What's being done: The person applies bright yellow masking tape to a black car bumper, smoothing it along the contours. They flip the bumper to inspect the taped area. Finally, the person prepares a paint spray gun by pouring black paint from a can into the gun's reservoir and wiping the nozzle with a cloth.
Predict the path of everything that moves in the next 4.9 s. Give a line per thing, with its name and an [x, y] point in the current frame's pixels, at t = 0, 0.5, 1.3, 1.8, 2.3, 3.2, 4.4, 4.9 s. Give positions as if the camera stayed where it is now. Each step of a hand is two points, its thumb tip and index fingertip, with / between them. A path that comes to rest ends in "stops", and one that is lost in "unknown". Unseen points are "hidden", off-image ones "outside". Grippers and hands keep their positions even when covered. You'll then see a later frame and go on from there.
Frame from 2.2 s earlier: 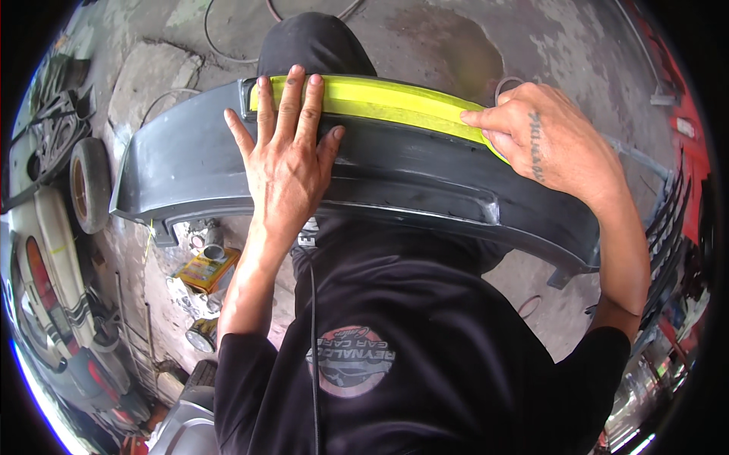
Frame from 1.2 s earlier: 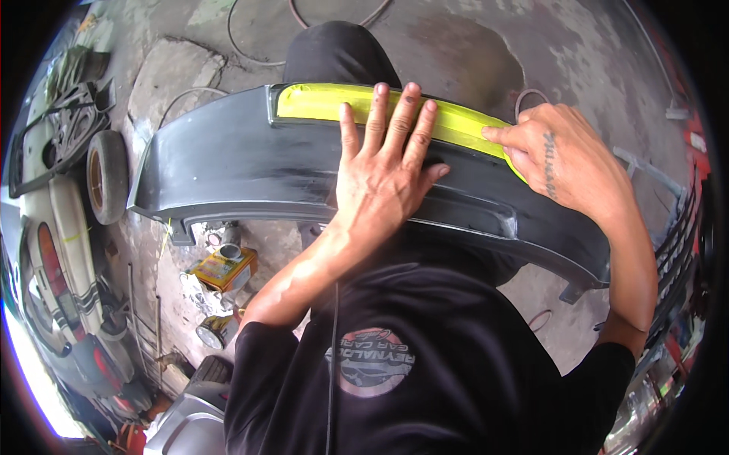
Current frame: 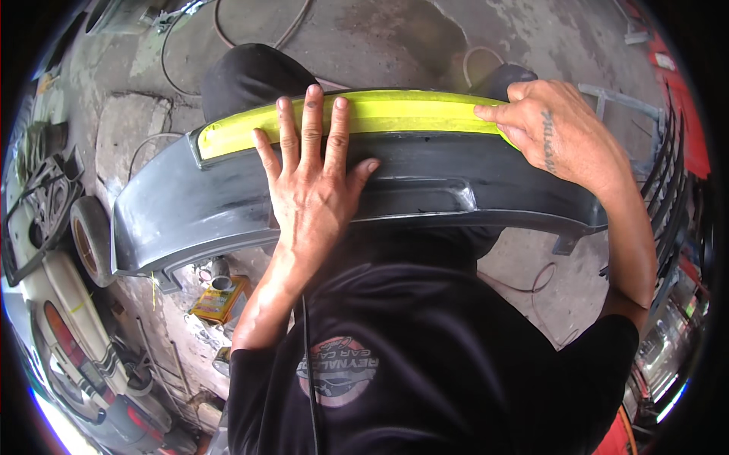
black and gray car bumper panel (spoiler): [367, 171] [372, 170] [403, 161] [400, 161] [410, 164] [410, 162] [407, 159] [407, 156]
yellow masking tape roll: [515, 134] [514, 135] [557, 145] [540, 138] [565, 139] [543, 138] [540, 130] [587, 188]
left hand: [366, 164]/[341, 97] [381, 166]/[368, 97] [394, 163]/[382, 93] [411, 168]/[408, 95] [424, 167]/[424, 97] [454, 173]/[459, 103] [500, 164]/[514, 111] [490, 156]/[506, 108]
right hand: [514, 126]/[491, 111] [513, 125]/[489, 111] [551, 135]/[535, 120] [540, 134]/[523, 118] [562, 131]/[545, 111] [548, 131]/[535, 125] [549, 132]/[540, 126] [576, 160]/[567, 133]

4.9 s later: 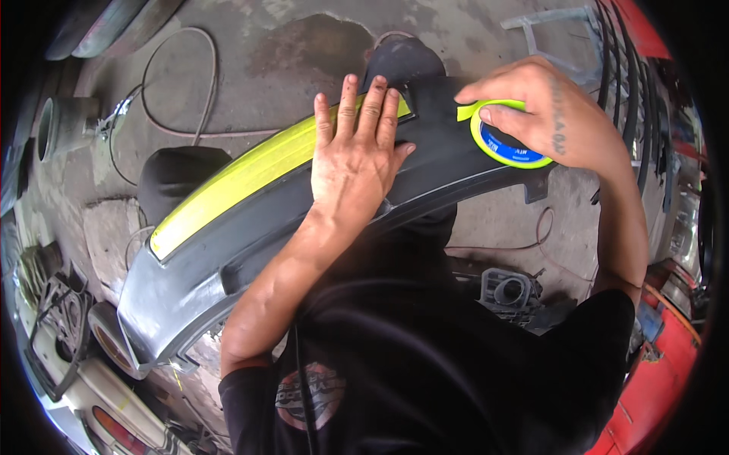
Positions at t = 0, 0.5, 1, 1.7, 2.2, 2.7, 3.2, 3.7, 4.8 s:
black and gray car bumper panel (spoiler): [319, 188] [298, 196] [297, 200] [263, 224] [248, 229] [251, 227] [302, 204] [332, 172] [318, 198]
yellow masking tape roll: [513, 134] [466, 125] [453, 118] [474, 111] [476, 112] [478, 114] [475, 168] [484, 238] [518, 211]
left hand: [404, 148]/[394, 94] [408, 175]/[372, 106] [401, 156]/[367, 91] [240, 203]/[186, 181] [157, 240]/[135, 224] [164, 239]/[153, 226] [170, 213]/[143, 188] [268, 197]/[246, 134] [224, 311]/[216, 247]
right hand: [485, 110]/[464, 87] [475, 93]/[456, 71] [468, 88]/[446, 66] [482, 80]/[467, 58] [484, 79]/[468, 59] [485, 84]/[469, 62] [485, 149]/[453, 131] [457, 221]/[447, 216] [527, 188]/[509, 201]

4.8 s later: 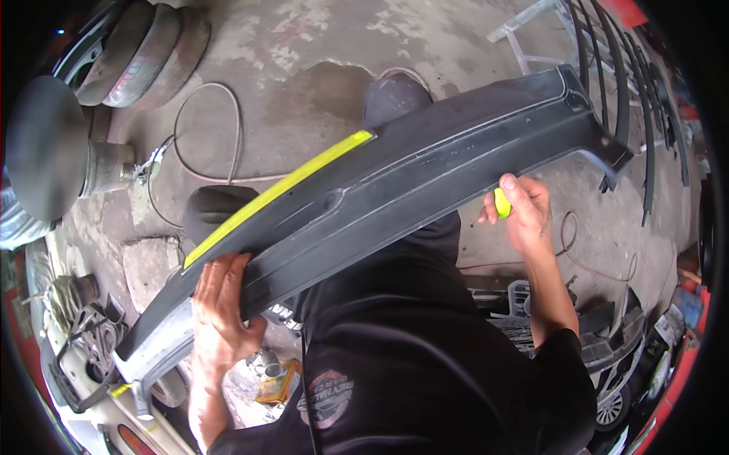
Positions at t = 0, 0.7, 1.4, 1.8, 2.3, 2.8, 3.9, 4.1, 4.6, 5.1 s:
black and gray car bumper panel (spoiler): [325, 216] [302, 134] [329, 171] [327, 177] [324, 173] [321, 183] [321, 178] [315, 190] [276, 207] [269, 218]
yellow masking tape roll: [501, 202] [474, 170] [480, 177] [478, 179] [464, 175] [480, 166] [480, 167] [481, 165] [491, 154] [491, 146]
left hand: [248, 312]/[243, 255] [203, 175]/[200, 173] [234, 188]/[233, 197] [283, 178]/[266, 133] [398, 181]/[386, 124] [351, 163]/[343, 123] [346, 112]/[343, 101] [356, 112]/[349, 101] [371, 114]/[356, 92] [204, 229]/[171, 231]
right hand: [503, 178]/[493, 196] [465, 153]/[454, 149] [476, 146]/[471, 141] [472, 148]/[469, 143] [462, 147]/[460, 143] [475, 141]/[475, 134] [474, 146]/[473, 135] [479, 145]/[479, 133] [489, 132]/[489, 122] [497, 121]/[491, 120]

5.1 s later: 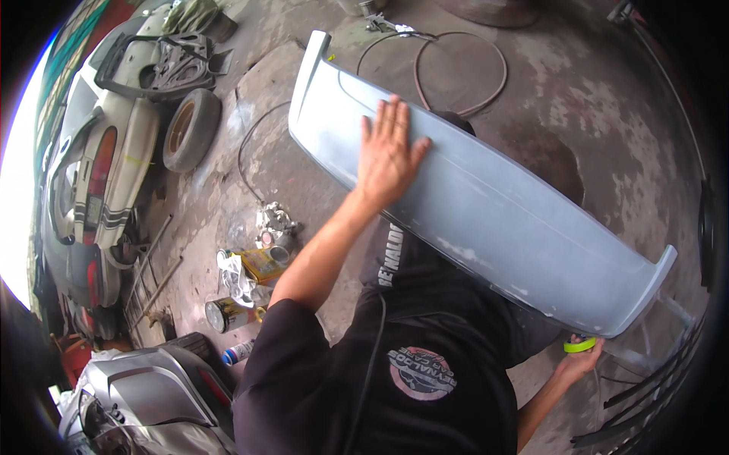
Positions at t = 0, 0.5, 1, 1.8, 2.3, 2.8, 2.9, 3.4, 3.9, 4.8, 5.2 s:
black and gray car bumper panel (spoiler): [461, 199] [458, 191] [465, 204] [551, 247] [532, 230] [533, 202] [533, 196] [532, 180] [522, 188] [501, 218] [478, 196]
yellow masking tape roll: [579, 344] [582, 342] [576, 342] [564, 350] [587, 366] [558, 340] [550, 348] [488, 385] [451, 425] hidden hidden
left hand: [427, 142]/[401, 104] [391, 122]/[370, 91] [363, 150]/[343, 124] [522, 223]/[553, 204] [519, 160]/[508, 143] [507, 146]/[483, 132] [506, 142]/[486, 126] [501, 124]/[487, 106] [495, 129]/[486, 114] [446, 279]/[434, 277] [452, 244]/[458, 251]
right hand: [600, 339]/[597, 332] [604, 336]/[598, 330] [598, 335]/[593, 330] [559, 346]/[572, 338] [585, 356]/[602, 350] [550, 337]/[569, 332] [544, 345]/[561, 340] [485, 373]/[494, 372] [450, 416]/[450, 416] [603, 339]/[616, 336] [568, 236]/[589, 214]

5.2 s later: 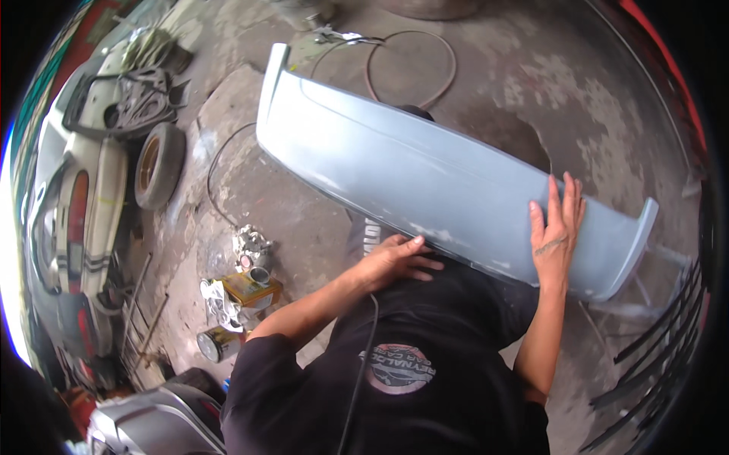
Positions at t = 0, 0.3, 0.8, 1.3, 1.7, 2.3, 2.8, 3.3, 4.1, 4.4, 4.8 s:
black and gray car bumper panel (spoiler): [439, 182] [419, 183] [422, 180] [420, 178] [421, 173] [416, 176] [432, 173] [438, 149] [447, 125] [443, 124] [451, 126]
left hand: [421, 233]/[430, 240] [435, 232]/[449, 233] [421, 218]/[440, 230] [377, 217]/[359, 181] [316, 173]/[287, 166] [314, 172]/[328, 169] [313, 148]/[325, 145] [314, 142]/[297, 121] [416, 187]/[418, 174] [416, 179]/[416, 169] [440, 187]/[441, 182]
right hand: [536, 203]/[553, 177] [458, 223]/[463, 184] [493, 233]/[496, 198] [530, 203]/[538, 170] [529, 205]/[540, 172] [488, 247]/[495, 191] [528, 237]/[521, 209] [564, 221]/[563, 180] [579, 171]/[576, 133] [576, 170]/[578, 124] [574, 167]/[579, 121]

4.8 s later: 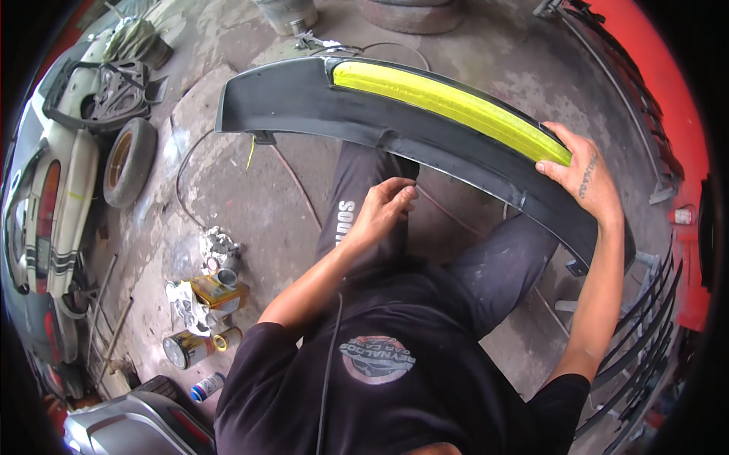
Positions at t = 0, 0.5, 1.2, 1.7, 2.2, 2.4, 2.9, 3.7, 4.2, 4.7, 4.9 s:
black and gray car bumper panel (spoiler): [427, 129] [433, 128] [438, 133] [454, 133] [459, 132] [457, 131] [458, 132] [473, 145] [489, 159] [494, 208] [487, 187]
left hand: [412, 187]/[413, 184] [411, 169]/[418, 175] [442, 163]/[446, 181] [436, 160]/[441, 177] [475, 182]/[473, 193] [472, 180]/[473, 190] [466, 181]/[471, 188] [450, 176]/[451, 186] [400, 150]/[420, 152] [378, 155]/[403, 151] [370, 153]/[392, 151]
right hand: [541, 167]/[547, 128] [543, 162]/[545, 124] [540, 161]/[541, 123] [534, 151]/[537, 114] [535, 149]/[537, 110] [535, 150]/[536, 111] [535, 151]/[536, 111] [528, 152]/[528, 113] [519, 156]/[530, 137] [501, 258]/[512, 244] [501, 243]/[510, 213]

